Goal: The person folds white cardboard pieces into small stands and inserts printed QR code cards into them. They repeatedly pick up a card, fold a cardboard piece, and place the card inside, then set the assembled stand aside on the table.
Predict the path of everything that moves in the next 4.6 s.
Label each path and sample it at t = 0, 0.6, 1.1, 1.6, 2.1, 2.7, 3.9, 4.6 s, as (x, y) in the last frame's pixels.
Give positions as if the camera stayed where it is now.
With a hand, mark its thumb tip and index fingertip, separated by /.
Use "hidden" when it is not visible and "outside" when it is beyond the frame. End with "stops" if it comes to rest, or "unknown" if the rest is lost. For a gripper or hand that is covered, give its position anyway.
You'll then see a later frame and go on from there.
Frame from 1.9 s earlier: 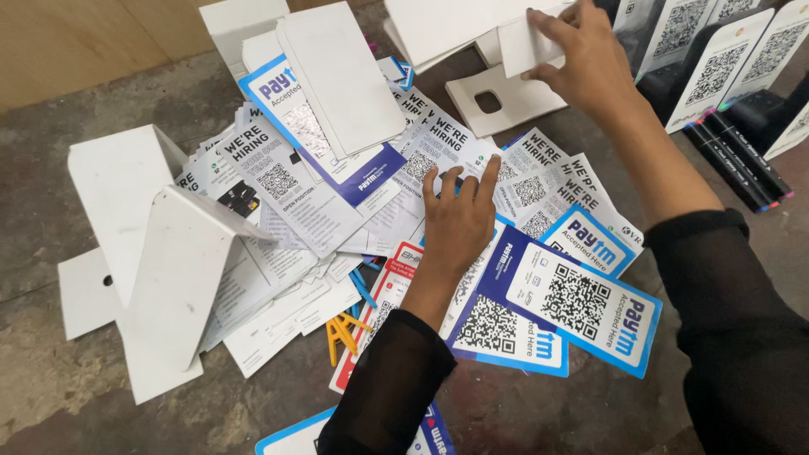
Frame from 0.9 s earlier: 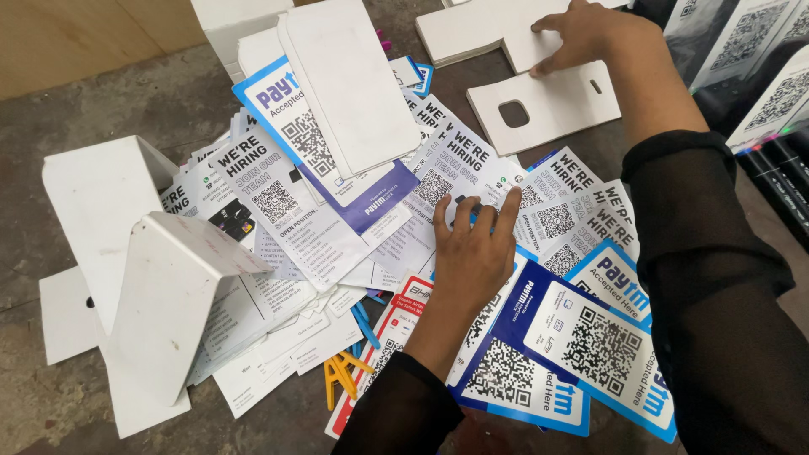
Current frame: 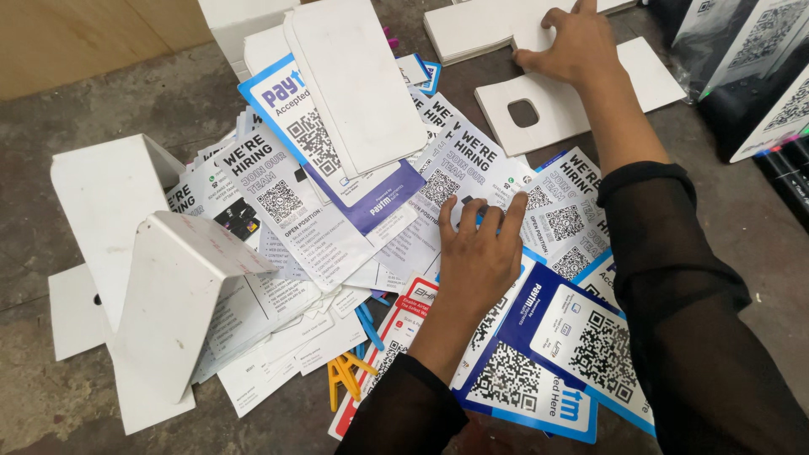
T-shaped white cardboard with round hole: (101, 311) (101, 311) (101, 311) (101, 311) (101, 311) (90, 325) (14, 327) (232, 249)
scuffed folded white cardboard stand: (174, 301) (174, 301) (174, 301) (174, 301) (177, 284) (232, 290) stops
left hand: (512, 228)/(521, 193) (509, 231)/(519, 195) (508, 235)/(517, 198) (496, 260)/(496, 238) (219, 354)/(128, 338) (190, 363)/(118, 339) (30, 397)/outside (225, 416)/(196, 347)
right hand: (522, 60)/(551, 22) (513, 62)/(547, 39) (511, 88)/(550, 66) (507, 111)/(471, 135) (330, 368)/(329, 362) (244, 409)/(215, 364) (256, 402)/(238, 383) (363, 431)/(335, 340)

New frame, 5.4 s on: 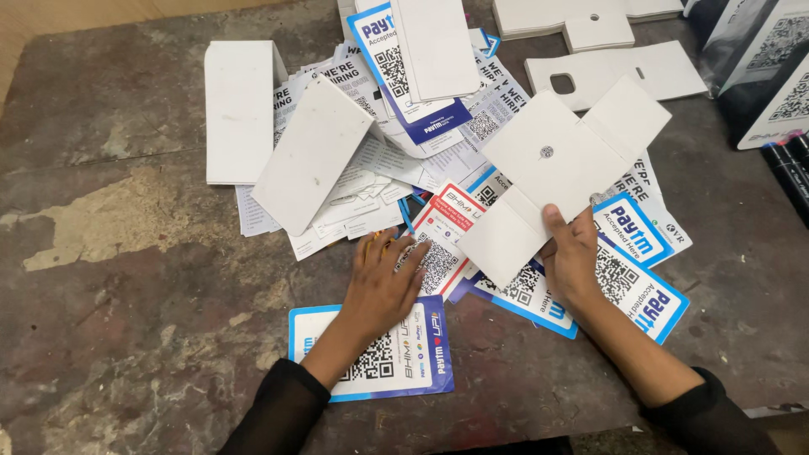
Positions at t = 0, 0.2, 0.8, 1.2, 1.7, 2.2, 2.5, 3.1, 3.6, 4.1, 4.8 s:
T-shaped white cardboard with round hole: (569, 167) (568, 170) (560, 175) (559, 174) (544, 178) (546, 177) (554, 173) (561, 178) (548, 186) (533, 189) (508, 233)
scuffed folded white cardboard stand: (312, 154) (312, 154) (312, 154) (312, 154) (312, 154) (256, 117) (244, 125) stops
folded white cardboard stand: (239, 111) (239, 111) (239, 111) (239, 111) (239, 111) (205, 83) stops
Paytm BHIM UPI QR card: (374, 351) (374, 351) (372, 353) (363, 339) (350, 309) stops
bunch of hiring flyers: (360, 95) (360, 95) (360, 95) (360, 95) (360, 95) (393, 128) (397, 124) (396, 103) (392, 130) stops
left hand: (422, 271)/(427, 243) (416, 255)/(418, 234) (454, 320)/(432, 291) (442, 313)/(420, 298) (442, 145)/(412, 100) (346, 102)/(328, 61) (435, 183)/(436, 139) (362, 120)/(359, 107) (479, 200)/(475, 173) (471, 213)/(473, 197) (433, 196)/(466, 198)
right hand: (550, 208)/(556, 185) (551, 208)/(555, 185) (550, 212)/(554, 192) (550, 211)/(553, 192) (539, 213)/(538, 192) (541, 213)/(542, 193) (548, 211)/(551, 192) (551, 215)/(559, 192) (536, 226)/(558, 194) (552, 217)/(566, 186) (547, 238)/(534, 210)

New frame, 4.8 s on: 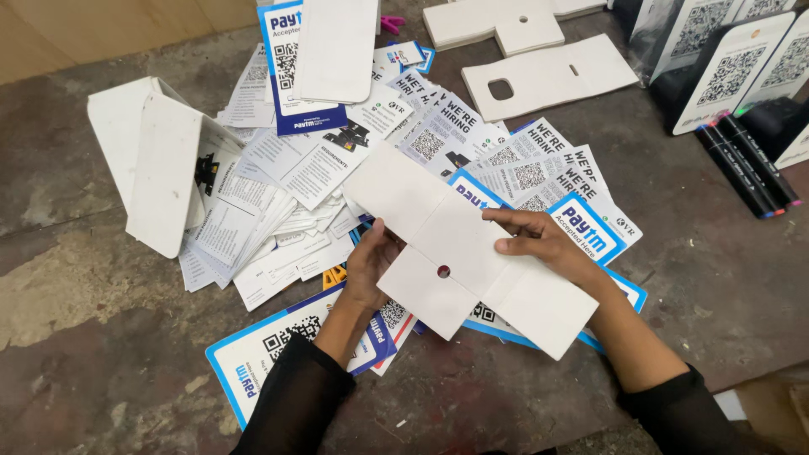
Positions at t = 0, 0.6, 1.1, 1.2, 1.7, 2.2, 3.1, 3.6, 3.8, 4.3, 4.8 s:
T-shaped white cardboard with round hole: (460, 248) (434, 187) (454, 190) (467, 186) (540, 122) (536, 5) (507, 6) (501, 8) (501, 8) (498, 7) (514, 16)
left hand: (379, 221)/(414, 217) (394, 218)/(399, 220) (416, 227)/(421, 221) (425, 223)/(430, 213) (465, 145)/(484, 166) (500, 163)/(490, 168) (505, 166)/(494, 170) stops
right hand: (498, 247)/(484, 219) (574, 195)/(590, 186) (467, 272)/(454, 234) (468, 272)/(459, 231) (522, 208)/(537, 159) (535, 94)/(525, 47) (504, 44)/(512, 10) (496, 44)/(511, 6) (496, 46)/(512, 17) (484, 54)/(511, 34) (486, 63)/(516, 40)

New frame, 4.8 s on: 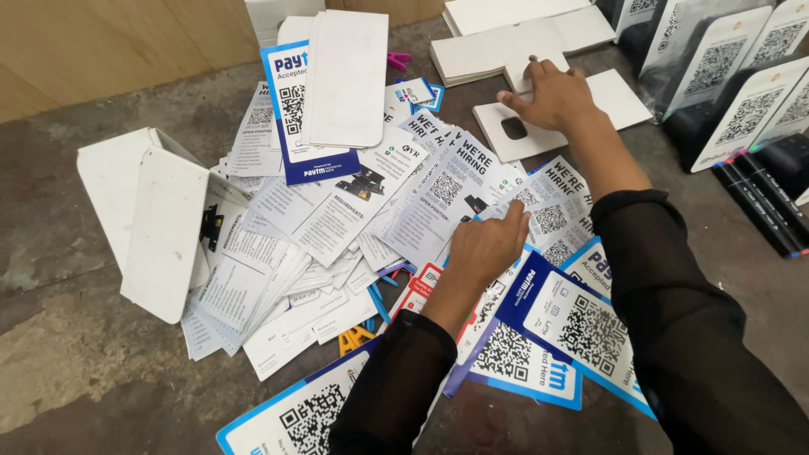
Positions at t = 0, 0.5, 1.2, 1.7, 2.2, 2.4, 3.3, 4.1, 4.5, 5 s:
bunch of Paytm QR cards: (590, 332) (590, 332) (596, 341) (501, 314) (498, 320) (499, 324) (502, 300) (475, 299) (491, 291) (483, 282)
left hand: (529, 216)/(516, 213) (520, 218)/(510, 214) (435, 338)/(406, 294) (420, 329)/(407, 290) (437, 307)/(419, 268) (446, 310)/(426, 267) (460, 305)/(448, 293) (491, 324)/(436, 281) (497, 316)/(455, 281) (469, 301)/(452, 279)
right hand: (503, 99)/(532, 75) (550, 276)/(553, 237) (555, 295)/(542, 269) (459, 372)/(436, 356) (449, 364)/(428, 355) (452, 364)/(426, 361) (493, 334)/(497, 339) (508, 309)/(519, 276) (503, 308)/(509, 281) (493, 306)/(503, 269)

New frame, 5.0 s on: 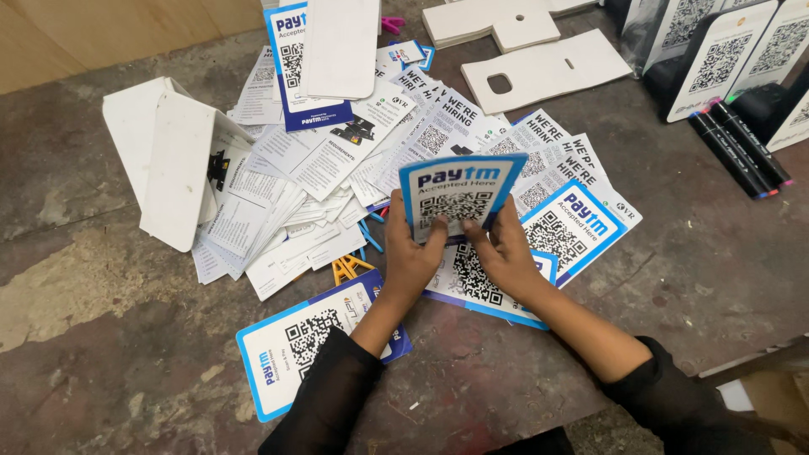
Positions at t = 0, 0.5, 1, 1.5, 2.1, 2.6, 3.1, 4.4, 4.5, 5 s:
bunch of Paytm QR cards: (458, 205) (626, 98) (621, 137) (617, 141) (614, 138) (615, 137) (623, 133) (615, 143) stops
left hand: (443, 217)/(428, 198) (468, 220)/(465, 189) (545, 144)/(513, 120) (537, 139)/(516, 113) (525, 164)/(509, 139) (522, 162)/(511, 135) (510, 197)/(506, 167) (360, 164)/(343, 140) (345, 139)/(325, 115) (337, 134)/(312, 113)
right hand: (466, 224)/(474, 192) (634, 132)/(661, 91) (643, 146)/(666, 93) (641, 149)/(644, 125) (638, 147)/(636, 124) (639, 146)/(637, 126) (600, 139)/(597, 127) (428, 321)/(410, 294) (427, 316)/(413, 293) (335, 123)/(338, 113)

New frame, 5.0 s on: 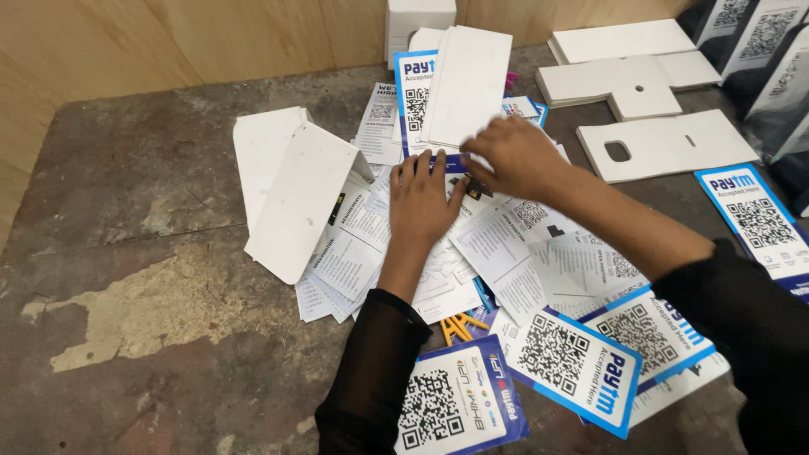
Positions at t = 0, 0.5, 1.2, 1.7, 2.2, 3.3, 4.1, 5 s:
white cardboard strip with oval cutout: (420, 18) (415, 11) (510, 107) (626, 225) (683, 322) (715, 140) (669, 135) (694, 139)
left hand: (465, 179)/(439, 152) (456, 174)/(437, 151) (459, 174)/(440, 151) (468, 182)/(457, 155) (582, 278)/(578, 259) (609, 150)/(599, 122) (590, 140)/(572, 132) (620, 229)/(621, 207)
right hand: (467, 168)/(470, 157) (415, 52)/(387, 22) unknown

